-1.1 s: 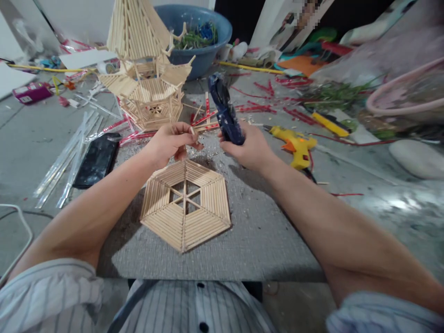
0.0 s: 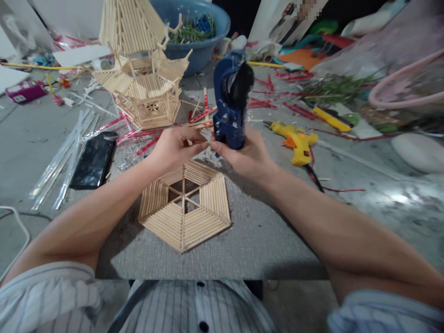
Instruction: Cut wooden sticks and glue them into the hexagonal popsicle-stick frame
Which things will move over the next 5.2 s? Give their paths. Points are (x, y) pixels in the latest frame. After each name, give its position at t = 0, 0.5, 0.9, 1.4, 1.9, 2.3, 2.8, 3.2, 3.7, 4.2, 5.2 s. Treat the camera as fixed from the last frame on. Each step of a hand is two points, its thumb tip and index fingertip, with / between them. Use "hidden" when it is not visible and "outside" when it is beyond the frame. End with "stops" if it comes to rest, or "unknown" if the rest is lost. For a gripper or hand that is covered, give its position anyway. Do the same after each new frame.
dark blue pipe cutter: (231, 118) (219, 128) (216, 131) (216, 133) (215, 134) (215, 136) (215, 137) (215, 137) (214, 137) (215, 137) (229, 116)
short wooden stick: (207, 142) (201, 138) (190, 124) (191, 127) hidden hidden hidden hidden hidden hidden (198, 137)
left hand: (205, 145)/(203, 149) (199, 141)/(197, 147) (186, 131)/(191, 137) (185, 135)/(188, 141) (190, 133)/(188, 142) (188, 133)/(189, 138) (190, 134)/(187, 144) (190, 135)/(186, 144) (190, 136)/(187, 145) (191, 135)/(186, 147) (198, 142)/(195, 153)
right hand: (207, 143)/(212, 144) (213, 147)/(208, 125) (220, 148)/(215, 123) (218, 151)/(213, 128) (218, 150)/(214, 132) (219, 151)/(214, 137) (218, 151)/(217, 141) (219, 150)/(219, 141) (219, 150)/(218, 143) (218, 150)/(219, 143) (213, 138)/(215, 137)

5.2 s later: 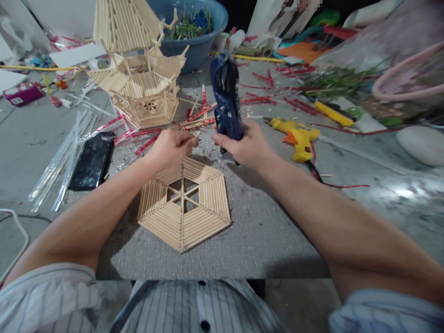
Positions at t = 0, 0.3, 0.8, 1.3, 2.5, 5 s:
dark blue pipe cutter: (228, 113) (225, 116) (226, 115) (227, 114) (228, 118) (207, 146)
short wooden stick: (196, 135) (205, 145) (207, 147) (200, 175) (198, 204) (175, 148)
left hand: (196, 141)/(193, 152) (204, 150)/(194, 163) (205, 151)/(199, 161) (196, 178)/(194, 180) (193, 207)/(191, 214) (178, 150)/(181, 151)
right hand: (211, 136)/(213, 135) (206, 142)/(210, 140) (206, 143)/(209, 140) (208, 146)/(214, 141) (217, 144)/(218, 140) (212, 158)/(203, 137)

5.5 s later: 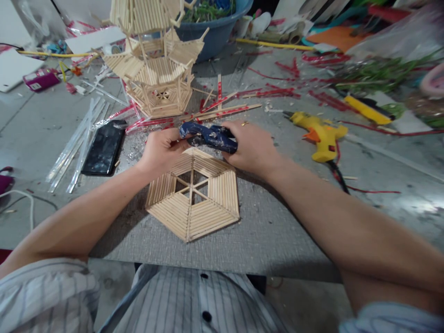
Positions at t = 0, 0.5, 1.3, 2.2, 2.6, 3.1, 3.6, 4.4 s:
dark blue pipe cutter: (219, 138) (222, 130) (247, 116) (232, 133) (225, 144) (241, 112) (263, 79) (226, 150)
short wooden stick: (186, 138) (186, 138) (194, 143) (193, 138) (193, 146) (195, 142) (197, 139) (197, 149)
left hand: (189, 141)/(191, 143) (186, 140)/(186, 146) (193, 146)/(195, 149) (192, 144)/(195, 146) (194, 147)/(188, 157) (195, 146)/(196, 148) (196, 145)/(197, 148) (197, 150)/(189, 159)
right hand: (222, 151)/(215, 131) (231, 142)/(225, 118) (270, 98)/(254, 106) (238, 147)/(236, 114) (229, 155)/(224, 128) (266, 81)/(239, 86) (275, 97)/(262, 72) (233, 163)/(224, 140)

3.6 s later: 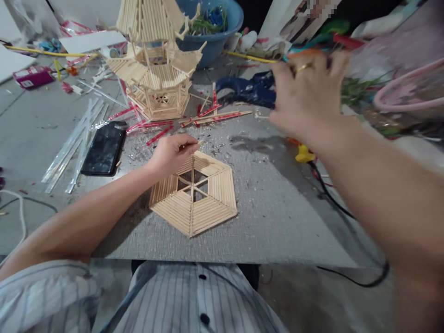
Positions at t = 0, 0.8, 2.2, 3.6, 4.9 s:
dark blue pipe cutter: (255, 91) (223, 152) (223, 155) (224, 151) (224, 155)
left hand: (197, 147)/(198, 150) (198, 152)/(190, 160) unknown
right hand: (266, 106)/(254, 85) (229, 164)/(221, 143) (229, 166)/(220, 147) (229, 165)/(226, 149) (229, 167)/(224, 152)

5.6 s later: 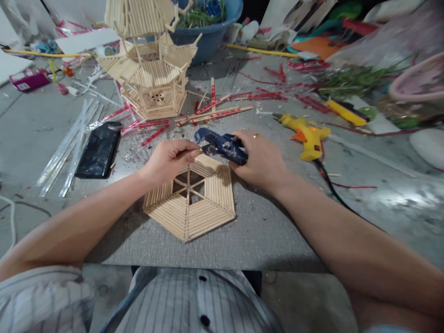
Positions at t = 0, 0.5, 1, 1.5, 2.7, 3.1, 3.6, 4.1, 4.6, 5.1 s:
dark blue pipe cutter: (229, 146) (222, 153) (222, 154) (222, 155) (230, 144) (227, 148) stops
short wooden stick: (201, 149) (195, 152) (194, 154) hidden (203, 184) (204, 189) (204, 189) (204, 190) (203, 195) (202, 195)
left hand: (198, 152)/(194, 161) (194, 154)/(192, 159) (194, 154)/(190, 160) (195, 156)/(190, 162) (197, 188)/(196, 194) (200, 197)/(198, 203) (201, 196)/(198, 202) (202, 198)/(196, 201) (201, 198)/(193, 203) (198, 197)/(193, 204)
right hand: (231, 161)/(224, 140) (228, 165)/(219, 145) (227, 166)/(221, 149) (226, 166)/(223, 152) (230, 157)/(229, 138) (229, 160)/(228, 140) (227, 160)/(226, 141) stops

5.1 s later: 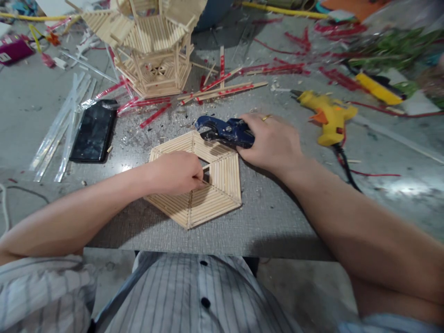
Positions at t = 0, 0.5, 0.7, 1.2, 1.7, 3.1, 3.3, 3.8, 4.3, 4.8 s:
dark blue pipe cutter: (232, 131) (232, 131) (232, 132) (232, 132) (238, 131) (233, 141) stops
short wooden stick: (205, 181) (206, 181) (205, 181) (205, 182) (210, 145) (195, 141) (195, 141) (194, 141) hidden hidden
left hand: (201, 184)/(195, 191) (201, 185)/(195, 190) (202, 186)/(194, 190) (199, 185)/(192, 191) (207, 150)/(204, 153) (206, 145)/(201, 151) (205, 146)/(201, 151) (204, 147)/(201, 153) (203, 148)/(199, 153) (205, 146)/(197, 152)
right hand: (234, 144)/(231, 124) (233, 144)/(231, 123) (233, 145)/(230, 123) (233, 144)/(231, 123) (236, 145)/(227, 120) (232, 150)/(224, 131) (233, 150)/(223, 132) (234, 151)/(225, 135) (235, 151)/(229, 137) (233, 151)/(232, 139)

